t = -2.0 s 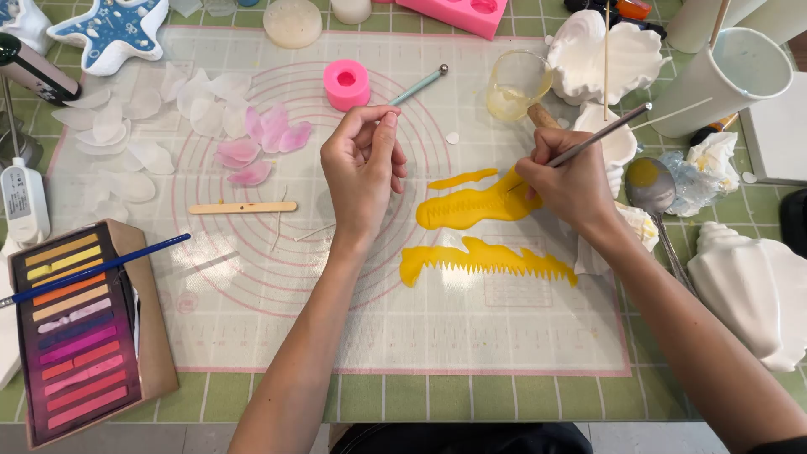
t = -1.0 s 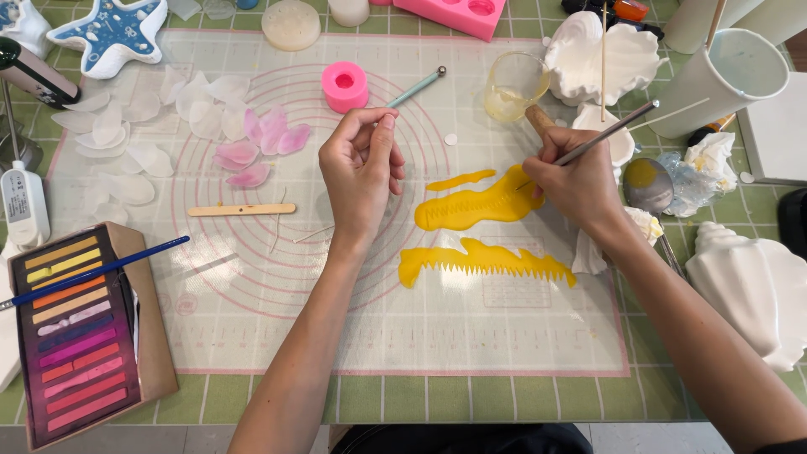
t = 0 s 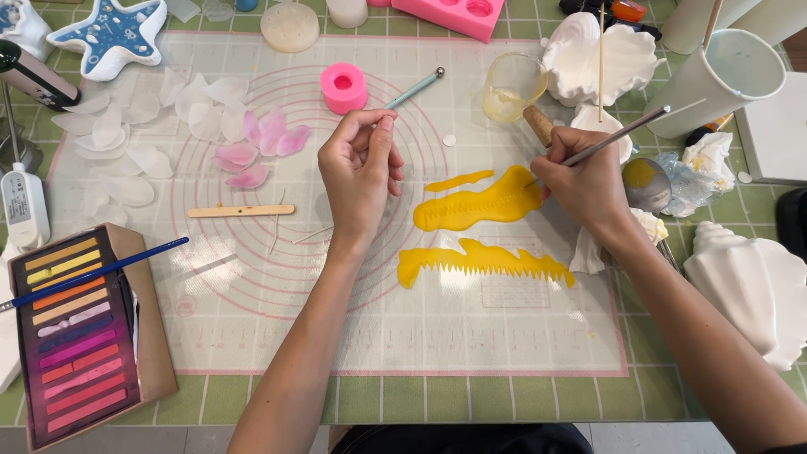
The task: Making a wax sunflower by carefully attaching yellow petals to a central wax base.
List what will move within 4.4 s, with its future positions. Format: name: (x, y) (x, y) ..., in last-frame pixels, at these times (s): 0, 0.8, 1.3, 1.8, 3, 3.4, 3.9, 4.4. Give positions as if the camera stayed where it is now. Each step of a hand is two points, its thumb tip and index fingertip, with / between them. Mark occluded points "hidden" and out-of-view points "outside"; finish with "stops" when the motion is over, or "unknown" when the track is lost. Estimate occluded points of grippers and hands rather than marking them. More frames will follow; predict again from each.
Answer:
metal needle carving tool: (598, 146) (605, 154) (608, 155) (612, 157) (655, 262) (648, 297) (678, 374) (686, 314)
left hand: (387, 120)/(396, 120) (387, 122)/(395, 122) (387, 123)/(396, 123) (388, 122)/(396, 122) (462, 183)/(469, 174) (524, 282)/(525, 273) (383, 257)/(389, 244) (435, 318)/(416, 286)
right hand: (537, 161)/(562, 173) (543, 169)/(572, 182) (546, 170)/(576, 182) (549, 170)/(578, 183) (579, 226)/(605, 254) (558, 261)/(593, 292) (617, 345)/(606, 330) (638, 276)/(624, 255)

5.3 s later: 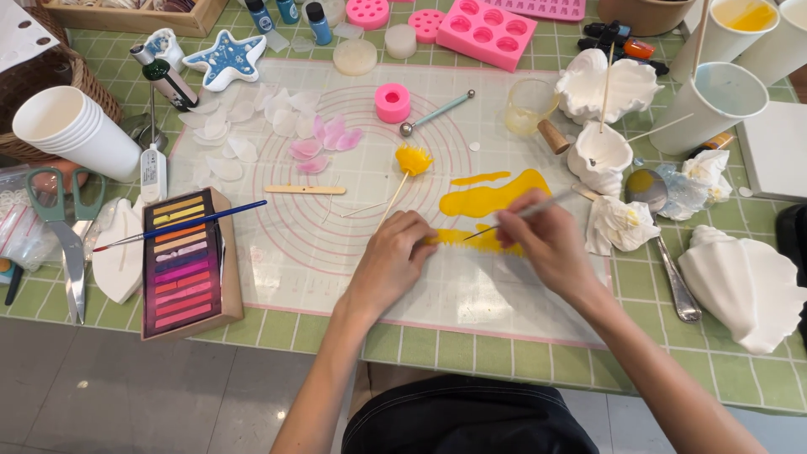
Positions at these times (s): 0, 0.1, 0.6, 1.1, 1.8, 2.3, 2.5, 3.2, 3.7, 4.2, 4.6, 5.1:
metal needle carving tool: (520, 214) (504, 195) (479, 183) (473, 177) (541, 166) (672, 230) (679, 231) (663, 229) (662, 223) (751, 245) (700, 258) (708, 281)
small yellow wax scrap: (443, 236) (443, 236) (443, 236) (443, 236) (440, 220) (524, 87) (529, 91) (544, 102) stops
left hand: (434, 250)/(433, 237) (434, 253)/(431, 246) (431, 248)/(430, 243) (431, 250)/(431, 244) (430, 226)/(430, 223) (524, 84)/(526, 64) (532, 93)/(553, 68) (564, 228)/(570, 228) (566, 226)/(571, 226) (573, 276)/(577, 255) stops
right hand: (507, 215)/(508, 218) (474, 210)/(483, 217) (450, 201)/(465, 209) (447, 194)/(461, 201) (521, 162)/(526, 174) (642, 214)/(632, 221) (649, 216)/(636, 223) (620, 228)/(621, 239) (616, 221)/(617, 231) (700, 223)/(689, 236) (650, 245)/(655, 261) (674, 269)/(668, 287)

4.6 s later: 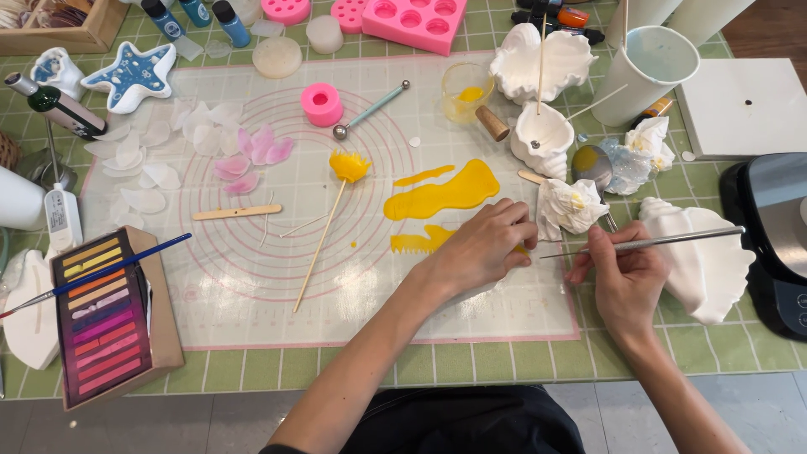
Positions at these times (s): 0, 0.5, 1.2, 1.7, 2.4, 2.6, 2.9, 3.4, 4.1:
metal needle carving tool: (643, 243) (653, 265) (601, 232) (597, 239) (604, 248) (606, 246) (602, 250) (587, 247) (566, 222)
left hand: (527, 268)/(527, 249) (523, 268)/(522, 250) (521, 263)/(529, 240) (531, 260)/(532, 239) (532, 251)/(530, 237) (532, 247)/(529, 237) (517, 215)/(518, 211) (490, 76)/(500, 53) (385, 226)/(395, 192)
right hand: (595, 234)/(601, 249) (620, 255)/(616, 274) (575, 228)/(566, 244) (579, 231)/(568, 243) (594, 239)/(589, 249) (596, 238)/(591, 248) (588, 245)/(583, 260) (558, 248)/(547, 252) (532, 221)/(521, 216)

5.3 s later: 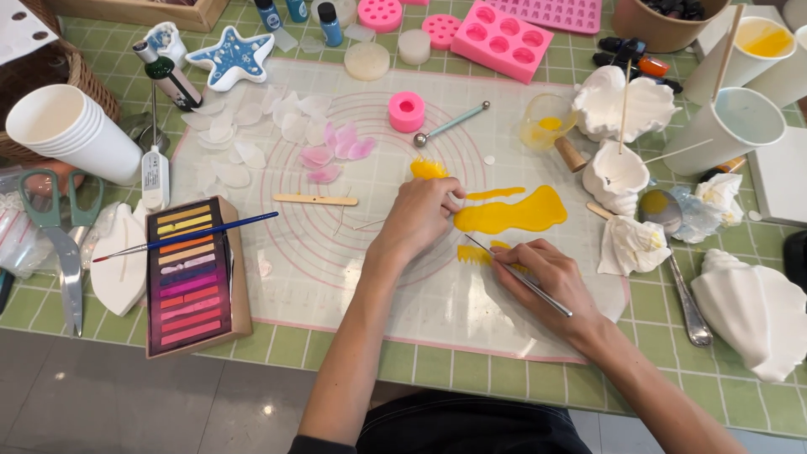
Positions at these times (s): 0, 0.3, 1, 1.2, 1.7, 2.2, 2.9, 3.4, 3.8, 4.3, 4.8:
metal needle carving tool: (520, 276) (513, 279) (514, 278) (523, 277) (506, 219) (505, 211) (533, 210) (593, 207) (658, 201) (727, 177) (724, 172)
serrated yellow wax petal strip: (511, 219) (511, 219) (511, 219) (511, 219) (482, 217) (482, 213) (502, 213) (542, 202) (588, 185) (625, 161) (593, 175)
left hand: (441, 215)/(461, 198) (440, 215)/(461, 201) (456, 234)/(465, 211) (457, 231)/(461, 218) (466, 209)/(467, 208) (458, 212)/(464, 207) (466, 221)/(469, 204) (468, 225)/(471, 209) (470, 228)/(470, 211) (539, 197)/(540, 165) (586, 199)/(592, 201)
right hand: (499, 270)/(501, 259) (493, 272)/(492, 259) (494, 270)/(494, 258) (503, 272)/(507, 263) (473, 229)/(476, 205) (478, 222)/(474, 206) (499, 208)/(500, 199) (557, 186)/(554, 180) (627, 161)/(622, 156) (686, 133)/(677, 129) (670, 128)/(648, 117)

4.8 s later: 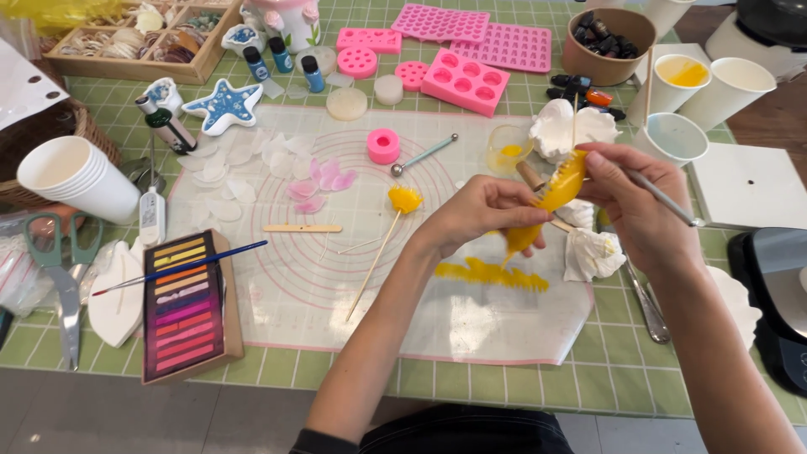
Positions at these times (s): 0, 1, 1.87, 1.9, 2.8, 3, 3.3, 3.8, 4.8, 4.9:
metal needle carving tool: (649, 189) (489, 309) (512, 303) (516, 302) (547, 299) (536, 284) (524, 276) (517, 237) (499, 314) (502, 317)
serrated yellow wax petal strip: (550, 198) (439, 233) (456, 236) (460, 239) (502, 261) (490, 253) (489, 250) (477, 264) (411, 223) (406, 223)
left hand: (540, 217)/(547, 219) (439, 228)/(433, 220) (431, 234)/(438, 241) (429, 234)/(438, 246) (508, 271)/(493, 271) (500, 266)/(482, 266) (496, 264)/(484, 263) (485, 275)/(480, 283) (384, 209)/(404, 199) (376, 214)/(396, 199)
right hand: (602, 155)/(585, 148) (461, 265)/(451, 261) (476, 260)/(473, 249) (479, 261)/(477, 250) (512, 275)/(512, 270) (506, 266)/(506, 257) (498, 267)/(501, 250) (512, 236)/(501, 222) (503, 327)/(512, 317) (514, 323)/(519, 315)

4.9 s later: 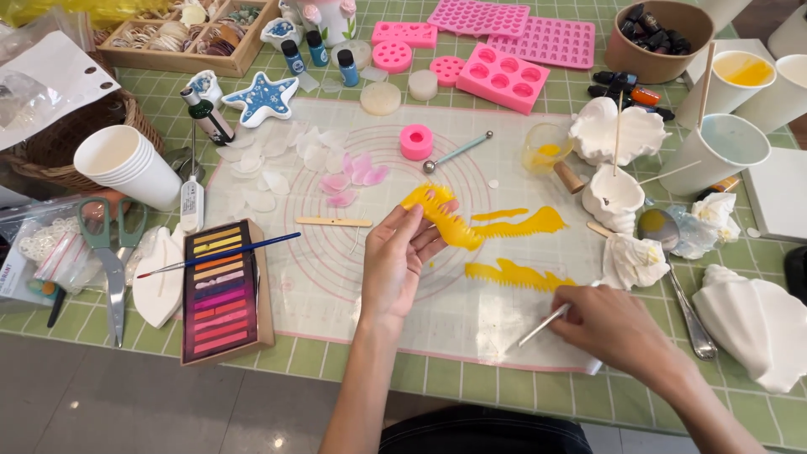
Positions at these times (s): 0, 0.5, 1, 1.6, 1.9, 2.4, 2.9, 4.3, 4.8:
metal needle carving tool: (551, 318) (615, 340) (647, 361) stops
yellow wax flower on wooden skewer: (441, 199) (441, 199) (441, 199) (462, 192) (552, 247) (544, 278) (533, 262) (546, 254) (552, 267)
serrated yellow wax petal strip: (444, 217) (434, 226) (381, 211) (344, 217) (395, 250) (439, 270) (460, 277) (472, 274) (453, 317)
left hand: (413, 208)/(433, 193) (401, 225)/(417, 203) (349, 214)/(357, 191) (334, 225)/(320, 195) (380, 239)/(391, 219) (434, 262)/(442, 253) (459, 285)/(454, 272) (481, 282)/(480, 275) (476, 330)/(471, 324)
right hand: (551, 323)/(555, 315) (576, 354)/(594, 330) (449, 227)/(449, 238) (470, 216)/(448, 226) (536, 273)/(510, 273) (534, 294)/(514, 295) (523, 283)/(507, 275) (535, 276)/(518, 236) (535, 281)/(529, 261)

